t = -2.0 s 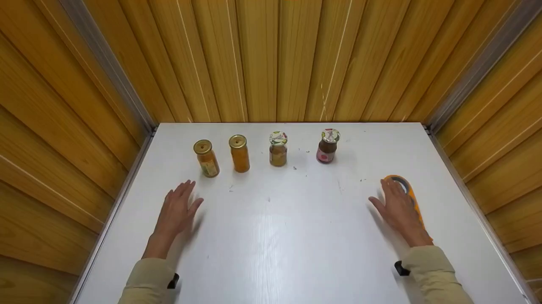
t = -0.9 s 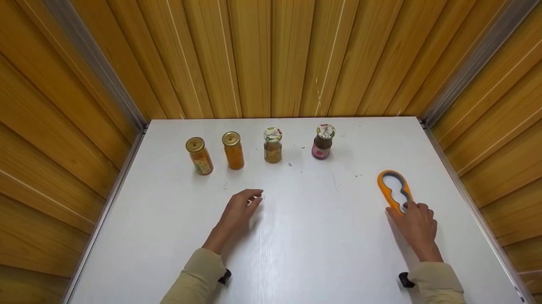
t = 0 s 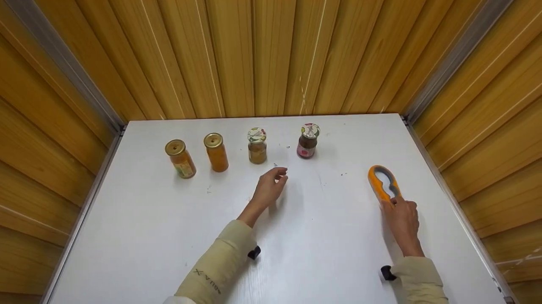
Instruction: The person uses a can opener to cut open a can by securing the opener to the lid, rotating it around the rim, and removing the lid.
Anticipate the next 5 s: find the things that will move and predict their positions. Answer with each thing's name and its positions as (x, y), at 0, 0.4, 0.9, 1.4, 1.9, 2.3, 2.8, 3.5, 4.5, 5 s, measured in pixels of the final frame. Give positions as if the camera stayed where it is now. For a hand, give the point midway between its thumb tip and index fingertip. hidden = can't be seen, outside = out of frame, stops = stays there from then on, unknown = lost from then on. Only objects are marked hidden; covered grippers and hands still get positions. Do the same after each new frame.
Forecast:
orange and gray jar opener: (387, 188) (390, 185) (396, 178) (396, 175) (393, 174) (385, 173) (373, 172) (324, 176) (270, 201) (268, 203)
dark jar with pink label: (307, 145) (307, 145) (308, 143) (308, 141) (305, 145) (298, 157) (293, 176) (280, 204) (272, 220) (273, 222)
floral patterned jar lid: (310, 130) (310, 130) (310, 130) (310, 130) (307, 135) (300, 145) (294, 163) (281, 191) (274, 203) (276, 204)
left hand: (291, 176) (301, 157) (309, 141) (314, 137) (313, 141) (306, 151) (301, 170) (291, 199) (285, 215) (285, 213)
right hand: (392, 206) (395, 204) (400, 200) (400, 199) (396, 198) (389, 196) (379, 195) (336, 199) (290, 221) (288, 226)

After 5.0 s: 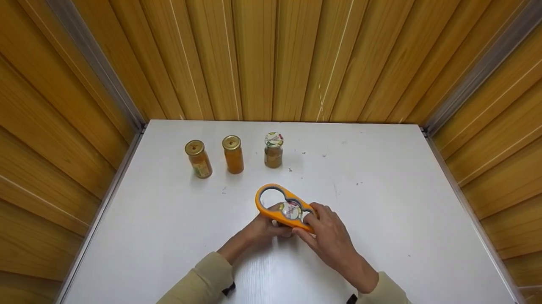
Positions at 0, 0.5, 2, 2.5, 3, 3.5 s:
orange and gray jar opener: (286, 208) (287, 208) (285, 215) (286, 214) (287, 216) (289, 222)
dark jar with pink label: (287, 227) (287, 229) hidden hidden hidden (292, 239)
floral patterned jar lid: (291, 209) (292, 210) (291, 217) (292, 217) (293, 218) (294, 221)
left hand: (300, 219) (300, 220) (299, 225) (300, 226) (300, 228) (304, 231)
right hand: (303, 232) (313, 231) (314, 225) (314, 226) (314, 224) (314, 218)

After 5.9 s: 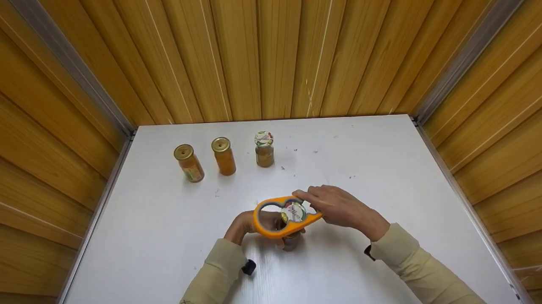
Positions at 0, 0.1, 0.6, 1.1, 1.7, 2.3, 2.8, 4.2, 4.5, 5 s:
orange and gray jar opener: (288, 216) (291, 211) (325, 191) (354, 187) (368, 186) (368, 184) (369, 184) (332, 197) (323, 204) (317, 207)
dark jar with pink label: hidden (290, 236) (293, 213) (297, 191) (307, 162) (308, 149) stops
floral patterned jar lid: (294, 213) (297, 208) (329, 193) (358, 188) (372, 188) (371, 185) (372, 185) (336, 200) (328, 205) (323, 210)
right hand: (309, 205) (314, 202) (346, 194) (376, 197) (390, 198) (389, 197) (390, 196) (354, 205) (346, 210) (340, 211)

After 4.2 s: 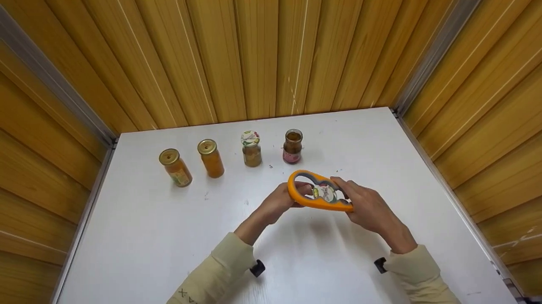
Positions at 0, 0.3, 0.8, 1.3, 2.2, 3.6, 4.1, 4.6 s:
orange and gray jar opener: (320, 191) (312, 198) (306, 202) (302, 205) (304, 203) (334, 186) (339, 185) (342, 186)
floral patterned jar lid: (324, 193) (317, 199) (312, 204) (308, 207) (298, 214) (295, 170) (297, 174) (296, 177)
left hand: (316, 189) (311, 194) (311, 198) (309, 202) (298, 213) (300, 174) (298, 177) (297, 183)
right hand: (342, 197) (335, 202) (329, 204) (323, 207) (324, 204) (354, 195) (358, 196) (361, 196)

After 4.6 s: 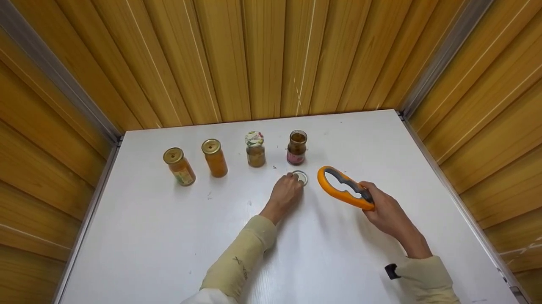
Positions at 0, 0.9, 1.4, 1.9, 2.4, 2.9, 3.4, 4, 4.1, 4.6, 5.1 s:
orange and gray jar opener: (346, 188) (347, 189) (348, 192) (348, 193) (349, 193) (349, 191) (344, 190) (337, 190) (335, 190) (320, 193) (287, 207)
glass jar of yellow-brown jam: (256, 155) (256, 155) (256, 155) (256, 153) (255, 151) (253, 155) (251, 169) (252, 191) (253, 196) (264, 217) (276, 227)
floral patterned jar lid: (254, 139) (254, 139) (254, 139) (254, 139) (254, 139) (252, 143) (249, 156) (250, 178) (251, 183) (262, 204) (275, 212)
left hand: (300, 184) (265, 174) (252, 155) (258, 147) (261, 144) (260, 149) (258, 161) (259, 184) (261, 189) (274, 210) (288, 223)
right hand: (366, 199) (367, 201) (369, 203) (368, 204) (368, 204) (364, 203) (359, 203) (352, 203) (350, 202) (337, 204) (306, 214)

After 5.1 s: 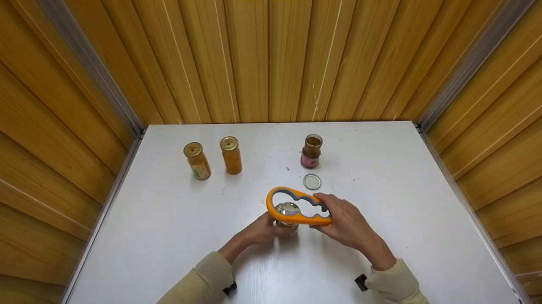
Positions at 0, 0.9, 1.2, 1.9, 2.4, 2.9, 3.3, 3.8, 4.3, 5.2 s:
orange and gray jar opener: (299, 207) (288, 213) (287, 212) (287, 214) stops
right hand: (317, 215) (315, 217) (315, 220) (315, 223) (313, 227) (318, 224) (315, 231) (316, 231) (317, 230) (317, 209)

